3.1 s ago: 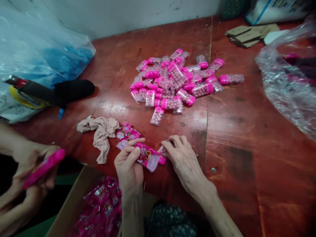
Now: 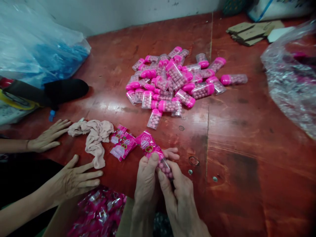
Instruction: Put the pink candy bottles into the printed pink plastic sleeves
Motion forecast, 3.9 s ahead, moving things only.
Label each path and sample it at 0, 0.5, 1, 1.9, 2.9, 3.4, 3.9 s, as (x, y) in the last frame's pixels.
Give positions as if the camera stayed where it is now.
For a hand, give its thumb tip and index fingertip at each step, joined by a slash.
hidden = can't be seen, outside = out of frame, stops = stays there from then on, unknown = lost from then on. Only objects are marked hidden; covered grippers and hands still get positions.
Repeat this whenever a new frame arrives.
pink-capped candy bottle: (162, 165) (163, 165) (165, 160) (165, 159) (168, 158) (164, 152) (163, 153)
printed pink plastic sleeve: (150, 145) (151, 146) (154, 143) (165, 141) (165, 143) (163, 139) (164, 144)
right hand: (163, 174)/(158, 164) (162, 173)/(158, 162) (165, 168)/(162, 161) (168, 158)/(163, 155) (165, 158)/(164, 158) (169, 155)/(164, 152) (166, 159)/(163, 150)

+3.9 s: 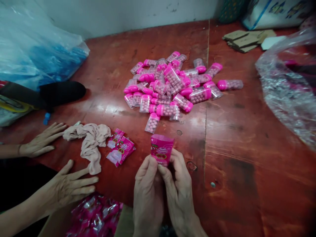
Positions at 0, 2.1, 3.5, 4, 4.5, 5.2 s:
pink-capped candy bottle: (161, 159) (164, 160) (153, 170) (156, 169) (167, 169) (175, 185)
printed pink plastic sleeve: (161, 149) (160, 141) (142, 155) (156, 156) (179, 154) (195, 169)
right hand: (164, 165)/(160, 156) (166, 164)/(159, 176) (166, 172)/(168, 156) (164, 175)/(156, 177) (172, 157)/(171, 159) (173, 168)/(172, 178)

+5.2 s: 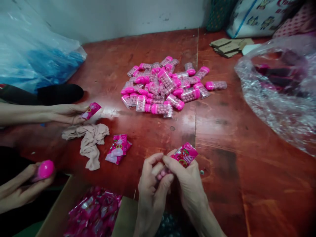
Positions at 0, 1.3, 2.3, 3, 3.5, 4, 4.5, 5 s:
pink-capped candy bottle: (167, 170) (148, 165) hidden hidden hidden hidden hidden hidden
printed pink plastic sleeve: (184, 156) (141, 151) hidden hidden hidden hidden hidden hidden
printed pink plastic sleeve: hidden hidden hidden (116, 152) (111, 148) (105, 149) (99, 156) (94, 159)
left hand: (172, 173)/(161, 157) (139, 158)/(144, 156) unknown
right hand: (165, 156)/(164, 165) (153, 172)/(149, 173) (138, 134)/(138, 136) (126, 141)/(125, 147) (121, 139)/(122, 150) (108, 152)/(109, 151) (109, 154)/(108, 163) (105, 153)/(105, 161)

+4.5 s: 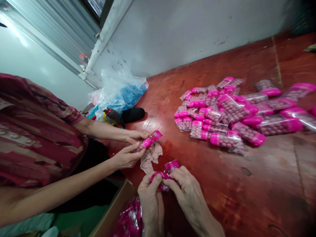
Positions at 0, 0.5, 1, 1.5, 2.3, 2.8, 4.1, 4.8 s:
printed pink plastic sleeve: (160, 178) (157, 180) (161, 179) (159, 182) (154, 184) (167, 181) (218, 207) (233, 212)
pink-capped candy bottle: (226, 141) (226, 141) (226, 141) (226, 141) (226, 141) (228, 145) outside outside
left hand: (162, 174)/(159, 177) (157, 175)/(154, 176) (149, 166)/(146, 166) (162, 180)/(157, 181) (156, 176)/(153, 176) (163, 174)/(161, 176) (222, 204)/(216, 199) (229, 211)/(223, 202)
right hand: (167, 178)/(168, 189) (166, 177)/(166, 186) (166, 180)/(167, 188) (167, 180)/(164, 188) (199, 159)/(192, 158) (235, 149)/(224, 146) (249, 229)/(264, 227) (255, 218)/(267, 223)

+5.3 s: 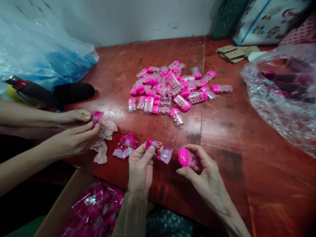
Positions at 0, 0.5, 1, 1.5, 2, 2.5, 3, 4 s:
printed pink plastic sleeve: (159, 151) (166, 157) (169, 149) (170, 146) (163, 142) (164, 144) (165, 148) hidden
pink-capped candy bottle: (190, 159) (183, 169) (183, 161) (180, 157) (175, 156) (173, 153) (170, 155) hidden
left hand: (156, 147)/(153, 144) (164, 151)/(165, 149) (175, 154)/(159, 135) (176, 155)/(163, 139) (170, 150)/(169, 147) (171, 151)/(171, 150) (172, 155)/(174, 158) (109, 175)/(107, 171)
right hand: (176, 167)/(183, 152) (174, 183)/(176, 155) (180, 159)/(181, 144) (178, 159)/(182, 141) (175, 163)/(180, 146) (174, 162)/(175, 152) (165, 162)/(174, 160) (144, 143)/(147, 148)

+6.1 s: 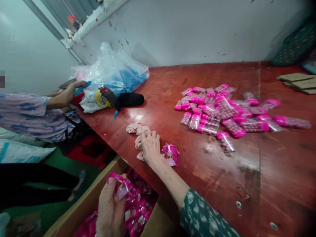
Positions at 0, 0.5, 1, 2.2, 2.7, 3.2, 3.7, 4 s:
beige cloth: (141, 138) (135, 115) hidden outside stops
printed pink plastic sleeve: (120, 185) (148, 187) (190, 189) (207, 199) (201, 211) (186, 184) (196, 187) (208, 200)
pink-capped candy bottle: (226, 142) (226, 142) (226, 142) (226, 142) (226, 142) (225, 138) (227, 204) (226, 222)
right hand: (142, 149)/(143, 133) (159, 112)/(154, 111) unknown

